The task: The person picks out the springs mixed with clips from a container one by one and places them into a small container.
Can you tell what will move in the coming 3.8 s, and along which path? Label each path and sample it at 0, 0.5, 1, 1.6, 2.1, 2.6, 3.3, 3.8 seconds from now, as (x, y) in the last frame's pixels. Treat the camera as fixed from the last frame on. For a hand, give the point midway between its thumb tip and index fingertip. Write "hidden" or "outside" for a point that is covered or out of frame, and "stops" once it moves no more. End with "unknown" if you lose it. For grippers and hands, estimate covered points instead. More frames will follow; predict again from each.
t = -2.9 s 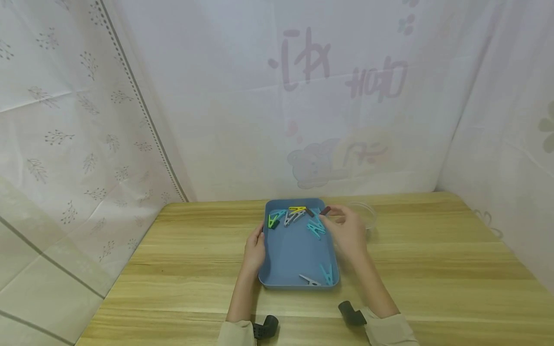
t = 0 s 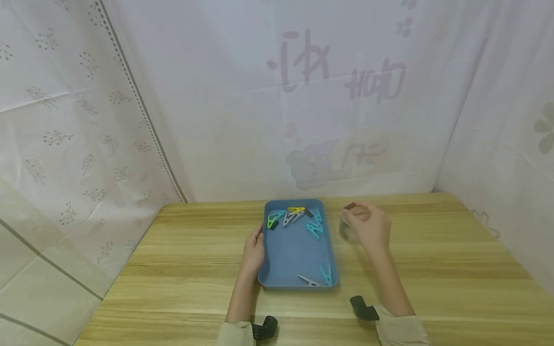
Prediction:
small dark metal spring: (350, 206) (354, 206) (358, 206) (361, 208) (362, 210) (363, 211) (362, 213) hidden
right hand: (360, 207) (365, 207) (369, 207) (372, 210) stops

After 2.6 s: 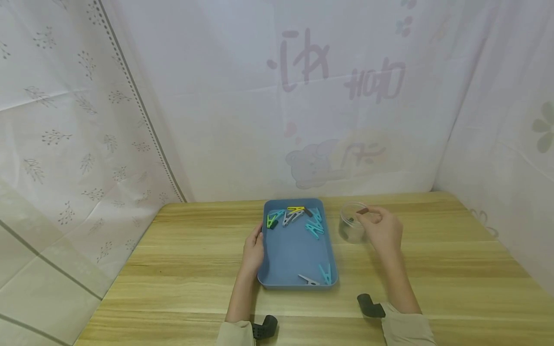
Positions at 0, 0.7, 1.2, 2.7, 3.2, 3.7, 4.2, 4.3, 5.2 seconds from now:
right hand: (373, 212) (372, 214) (372, 212) (369, 211) (366, 211) (361, 209) (354, 210) (354, 210) (344, 213)

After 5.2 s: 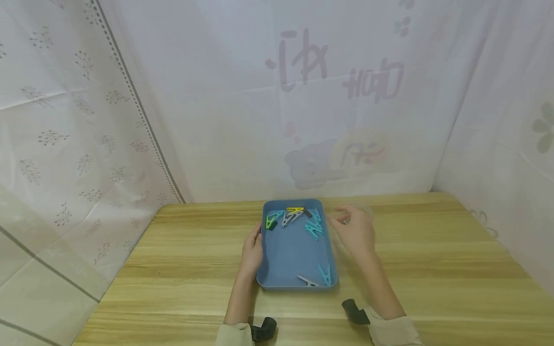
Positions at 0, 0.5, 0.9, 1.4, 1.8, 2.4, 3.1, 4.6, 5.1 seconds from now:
right hand: (344, 213) (340, 214) (334, 213) (332, 212) (330, 211) (327, 212) (324, 213) (321, 212) (320, 210)

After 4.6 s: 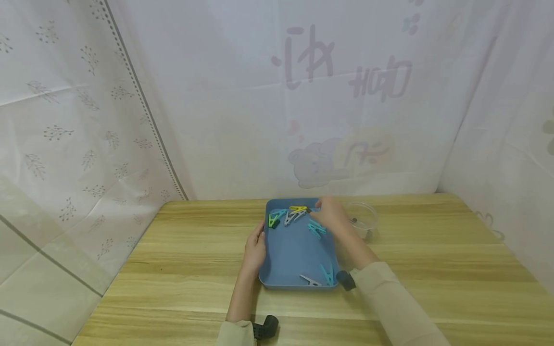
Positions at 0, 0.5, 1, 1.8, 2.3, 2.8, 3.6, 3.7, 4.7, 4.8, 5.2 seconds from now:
right hand: (324, 211) (323, 209) (322, 209) (321, 214) (322, 214) (322, 213) (321, 212) (321, 211) (313, 212) stops

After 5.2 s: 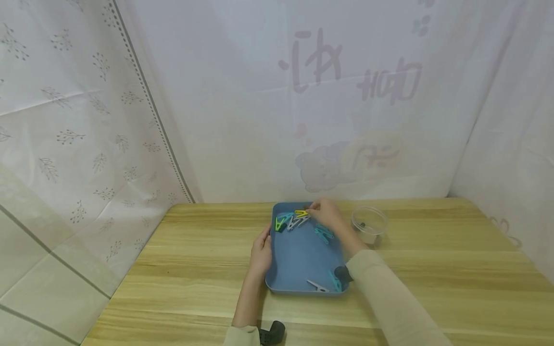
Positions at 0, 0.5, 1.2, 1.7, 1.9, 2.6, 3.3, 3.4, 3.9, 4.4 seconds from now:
small dark metal spring: (308, 209) (307, 206) (306, 204) (307, 203) (308, 204) (311, 206) (315, 209) (315, 210) (318, 211) (321, 213)
right hand: (319, 212) (319, 210) (319, 209) (319, 208) (320, 208) (322, 211) (327, 214) (328, 214) (331, 216) (334, 218)

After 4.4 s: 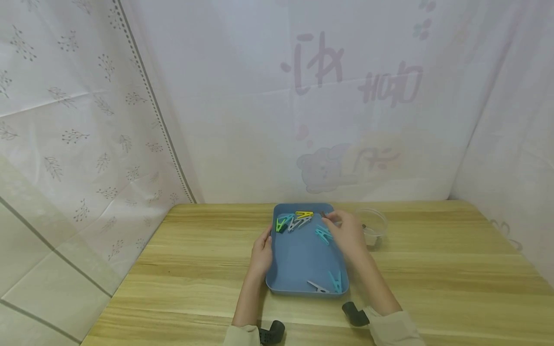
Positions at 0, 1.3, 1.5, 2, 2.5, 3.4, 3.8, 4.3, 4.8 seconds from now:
small dark metal spring: (322, 214) (333, 214) (334, 213) (339, 211) (345, 210) (354, 209) (359, 208) (364, 209) (369, 210)
right hand: (335, 219) (345, 217) (346, 217) (352, 215) (358, 214) (367, 214) (371, 214) (377, 214) (382, 216)

